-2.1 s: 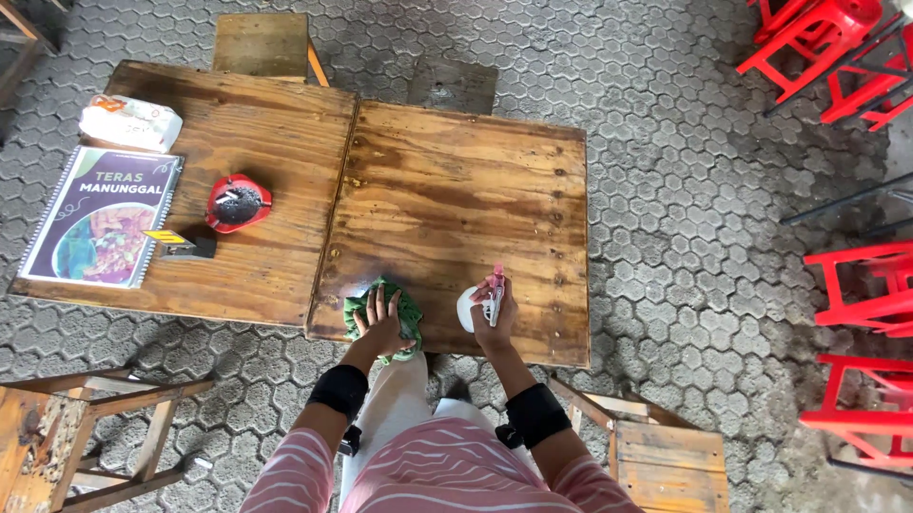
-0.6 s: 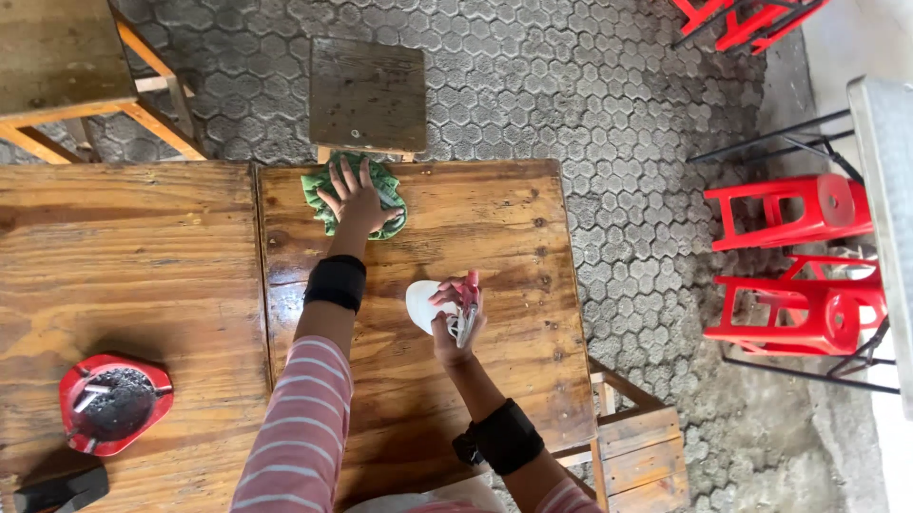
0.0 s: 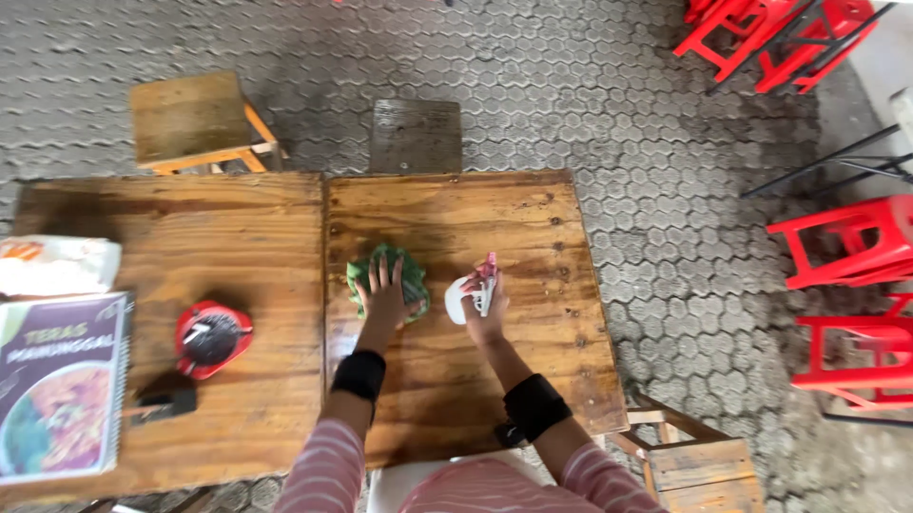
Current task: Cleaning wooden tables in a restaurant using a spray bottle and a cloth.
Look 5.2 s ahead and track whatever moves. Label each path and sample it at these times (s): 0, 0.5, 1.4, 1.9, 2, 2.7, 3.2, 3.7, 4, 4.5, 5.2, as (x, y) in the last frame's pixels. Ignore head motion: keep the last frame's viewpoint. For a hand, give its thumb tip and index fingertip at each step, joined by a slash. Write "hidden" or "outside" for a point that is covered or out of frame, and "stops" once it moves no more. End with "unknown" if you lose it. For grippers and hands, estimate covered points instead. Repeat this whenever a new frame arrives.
green patterned cloth: (387, 284) (388, 385) (406, 395) (403, 316) (404, 301) (411, 246) (410, 282) (436, 387) (452, 415) (450, 415) (428, 343)
white spray bottle with pink nozzle: (471, 294) (502, 349) (523, 390) (498, 330) (494, 320) (490, 292) (498, 301) (524, 335) (543, 357) (555, 375) (525, 339)
left hand: (424, 305)/(399, 256) (426, 406)/(398, 354) (448, 396)/(409, 359) (446, 316)/(408, 284) (446, 299)/(407, 268) (451, 246)/(415, 217) (448, 289)/(421, 253) (474, 409)/(455, 363) (490, 439)/(478, 396) (476, 408)/(447, 385) (447, 314)/(420, 294)
right hand: (467, 292)/(477, 269) (494, 348)/(506, 322) (522, 386)/(527, 366) (494, 331)/(500, 311) (491, 319)/(497, 300) (492, 293)/(498, 270) (492, 298)/(503, 276) (525, 319)/(524, 308) (537, 348)/(544, 331) (546, 371)/(556, 355) (522, 341)/(528, 316)

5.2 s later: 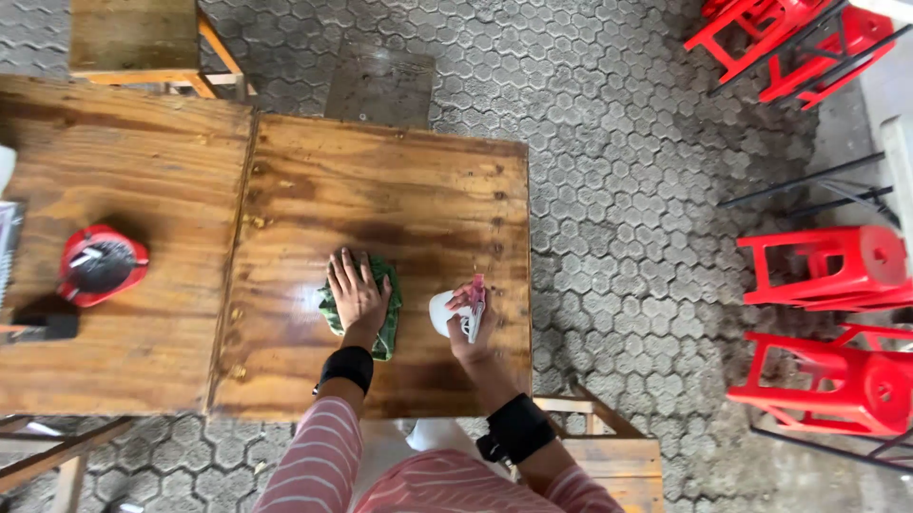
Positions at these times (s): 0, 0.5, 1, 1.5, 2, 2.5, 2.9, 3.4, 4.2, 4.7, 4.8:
green patterned cloth: (361, 302) (370, 217) (374, 186) (378, 231) (385, 323) (388, 371) (387, 376) (390, 365) (390, 209) (397, 178) (396, 178)
white spray bottle with pink nozzle: (456, 311) (448, 270) (450, 262) (453, 263) (478, 312) (506, 367) (508, 374) (496, 349) (480, 277) (484, 267) (485, 269)
left hand: (387, 275)/(359, 249) (388, 189)/(363, 172) (391, 160)/(367, 146) (397, 226)/(382, 199) (404, 318)/(390, 288) (407, 370)/(390, 340) (411, 379)/(390, 345) (421, 371)/(393, 320) (422, 212)/(390, 172) (428, 183)/(406, 142) (425, 186)/(406, 146)
right hand: (453, 312)/(463, 288) (449, 275)/(461, 248) (450, 269)/(465, 240) (452, 263)/(461, 240) (474, 308)/(488, 283) (502, 366)/(510, 347) (504, 355)/(506, 335) (488, 322)/(484, 311) (474, 267)/(475, 260) (476, 262)/(479, 252) (478, 264)/(481, 253)

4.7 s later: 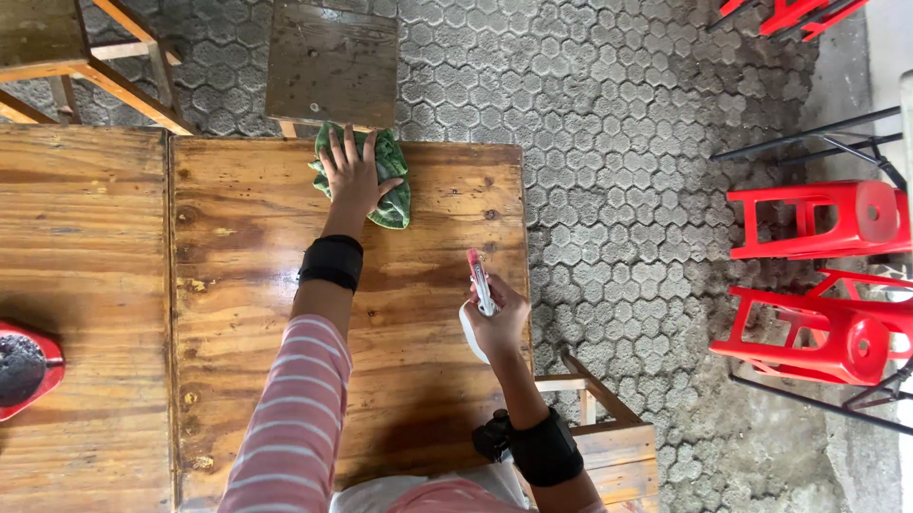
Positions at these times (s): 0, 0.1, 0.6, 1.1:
green patterned cloth: (362, 174) (362, 173) (378, 288) (384, 400)
white spray bottle with pink nozzle: (478, 306) (479, 308) (503, 339) (523, 382)
left hand: (403, 179)/(371, 126) (399, 181)/(372, 131) (410, 298)/(393, 251) (415, 401)/(396, 364)
right hand: (468, 299)/(471, 287) (471, 301)/(474, 289) (496, 325)/(503, 315) (517, 371)/(542, 343)

